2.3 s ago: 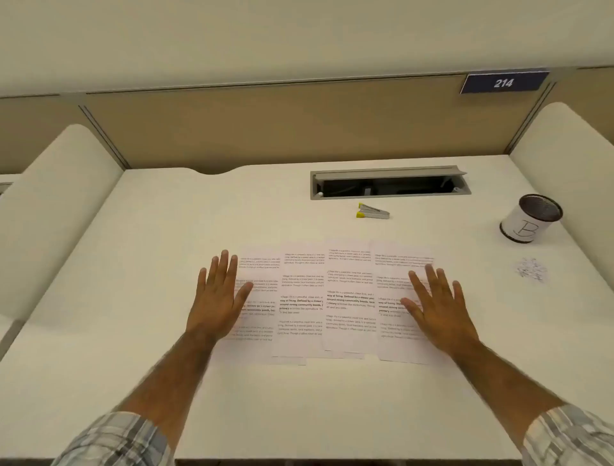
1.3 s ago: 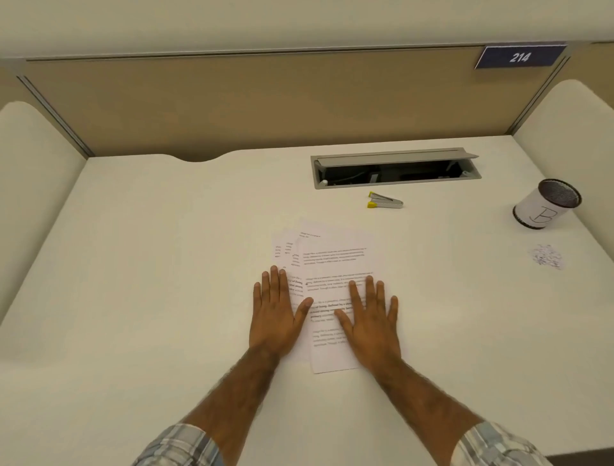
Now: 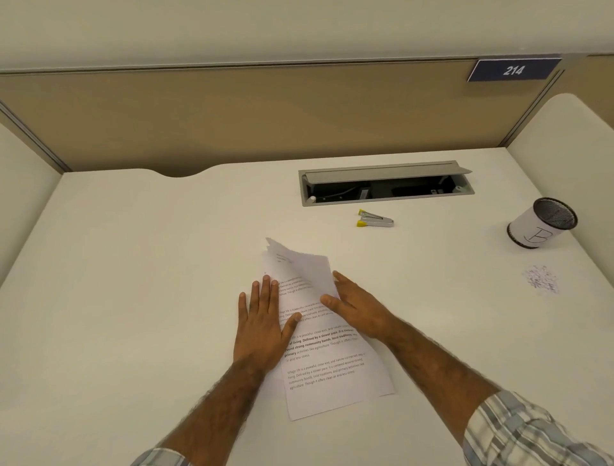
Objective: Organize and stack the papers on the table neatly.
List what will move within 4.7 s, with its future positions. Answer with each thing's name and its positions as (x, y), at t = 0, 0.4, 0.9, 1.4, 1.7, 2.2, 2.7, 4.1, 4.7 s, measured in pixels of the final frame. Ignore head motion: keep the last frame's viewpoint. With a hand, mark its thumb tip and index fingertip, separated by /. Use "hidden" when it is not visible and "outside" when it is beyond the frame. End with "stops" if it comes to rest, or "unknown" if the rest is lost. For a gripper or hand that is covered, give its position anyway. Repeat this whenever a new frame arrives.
printed paper sheets: (321, 331) (323, 327) (327, 280) (323, 299) (324, 306) (332, 312) (336, 304) (346, 265) (338, 276)
left hand: (295, 313)/(272, 280) (289, 305)/(260, 275) (289, 278)/(294, 264) (293, 280)/(296, 263) (297, 288)/(299, 269) (300, 295)/(307, 280) (302, 294)/(306, 277) (244, 255)/(251, 236) (274, 285)/(277, 273)
right hand: (320, 298)/(317, 277) (341, 298)/(336, 289) (364, 271)/(361, 259) (373, 276)/(360, 257) (371, 283)/(367, 260) (381, 300)/(370, 276) (379, 297)/(367, 278) (403, 301)/(405, 275) (402, 284)/(405, 267)

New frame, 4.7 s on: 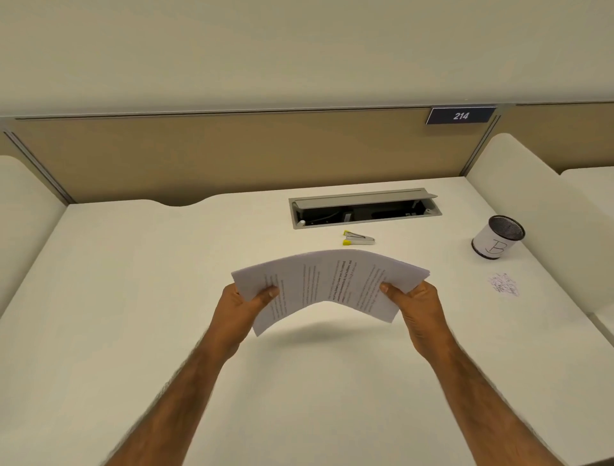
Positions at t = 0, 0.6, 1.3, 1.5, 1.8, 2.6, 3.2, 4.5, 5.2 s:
printed paper sheets: (329, 279) (326, 297) (325, 306) (325, 304) (325, 285) (324, 277) (335, 274) (322, 268) (324, 246)
left hand: (276, 288)/(278, 277) (281, 302)/(283, 296) (277, 299)/(282, 291) (272, 291)/(279, 288) (269, 277)/(273, 269) (302, 274)/(309, 266) (308, 273)/(312, 260) (281, 250)/(286, 236) (247, 247)/(249, 229)
right hand: (383, 284)/(384, 269) (382, 300)/(378, 291) (384, 301)/(378, 292) (388, 291)/(386, 282) (393, 286)/(390, 281) (351, 281)/(351, 268) (361, 275)/(362, 262) (364, 293)/(356, 281) (377, 282)/(381, 259)

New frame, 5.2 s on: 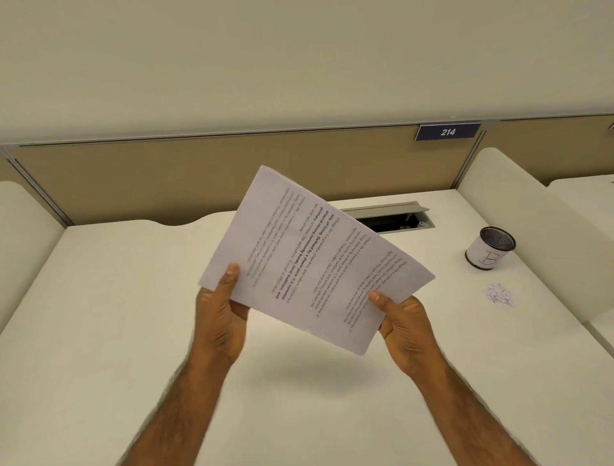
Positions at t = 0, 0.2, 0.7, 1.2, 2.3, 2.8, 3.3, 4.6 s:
printed paper sheets: (317, 262) (321, 286) (322, 299) (320, 319) (317, 323) (319, 323) (320, 322) (328, 269)
left hand: (241, 266)/(243, 248) (247, 279)/(253, 272) (267, 304)/(269, 291) (273, 317)/(274, 305) (267, 319)/(275, 315) (263, 313)/(277, 313) (269, 315)/(278, 311) (253, 295)/(262, 285)
right hand: (370, 297)/(373, 274) (381, 296)/(380, 281) (376, 303)/(377, 290) (377, 312)/(373, 300) (377, 311)/(370, 304) (378, 312)/(371, 310) (379, 310)/(371, 308) (352, 288)/(353, 268)

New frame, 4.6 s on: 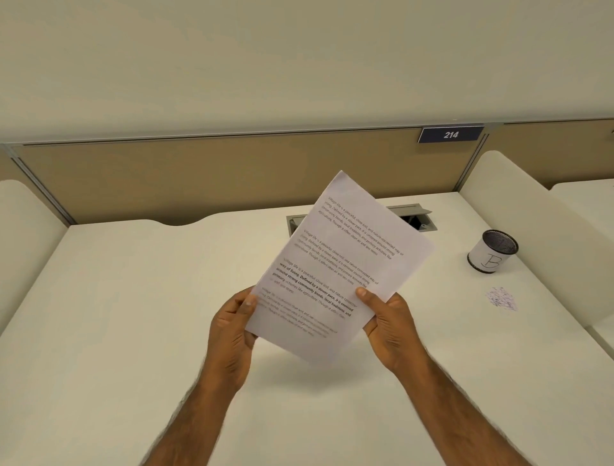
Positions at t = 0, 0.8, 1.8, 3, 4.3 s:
printed paper sheets: (331, 271) (333, 318) (315, 293) (329, 292) (333, 325)
left hand: (256, 296)/(265, 286) (305, 298)/(310, 291) (274, 272)/(277, 256) (267, 281)/(272, 275) (289, 330)/(288, 322)
right hand: (355, 291)/(356, 271) (358, 304)/(358, 289) (367, 309)/(361, 304) (389, 295)/(387, 280) (387, 325)/(383, 314)

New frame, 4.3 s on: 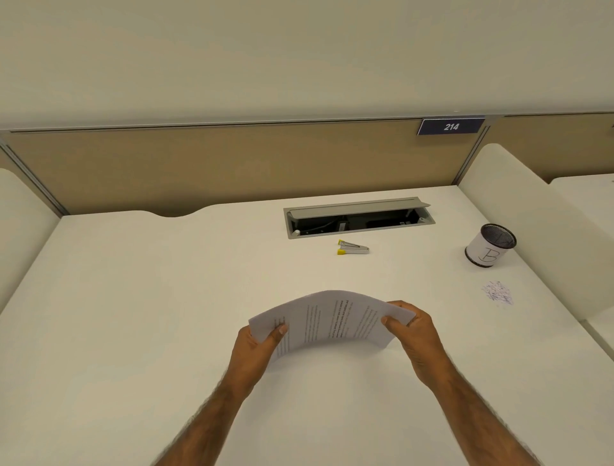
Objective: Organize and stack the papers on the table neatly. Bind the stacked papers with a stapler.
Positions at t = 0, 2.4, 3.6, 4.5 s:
printed paper sheets: (329, 318) (309, 273) (341, 268) (351, 277)
small yellow and silver stapler: (352, 248) (350, 271) (307, 405) (313, 404)
left hand: (284, 324)/(284, 315) (264, 271)/(268, 267) (291, 270)/(293, 263) (300, 278)/(307, 273)
right hand: (383, 319)/(380, 308) (352, 297)/(348, 295) (319, 346)/(303, 344) (311, 353)/(312, 336)

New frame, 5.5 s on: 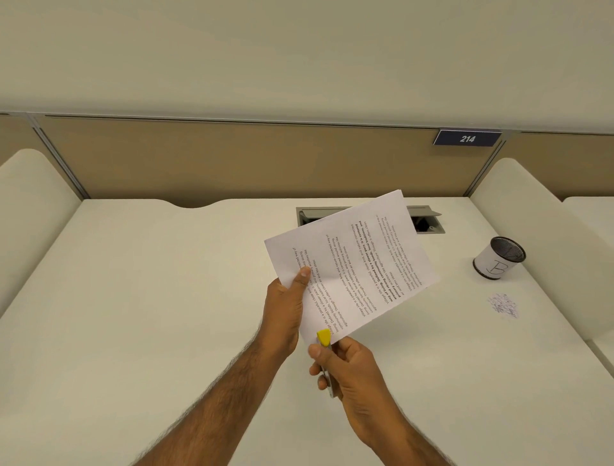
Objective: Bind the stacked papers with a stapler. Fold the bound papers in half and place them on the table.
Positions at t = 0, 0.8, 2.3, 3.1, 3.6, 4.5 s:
printed paper sheets: (351, 266) (335, 275) (297, 293) (296, 288) (305, 271) (316, 328)
small yellow and silver stapler: (328, 362) (333, 350) (383, 292) (351, 252) (357, 246) hidden
left hand: (305, 269)/(310, 263) (296, 274)/(300, 270) (261, 293)/(265, 287) (258, 283)/(262, 279) (269, 270)/(273, 266) (270, 270)/(283, 273)
right hand: (309, 345)/(312, 334) (318, 350)/(327, 345) (373, 297)/(374, 288) (349, 260)/(354, 243) (291, 326)/(291, 302) (352, 250)/(342, 248)

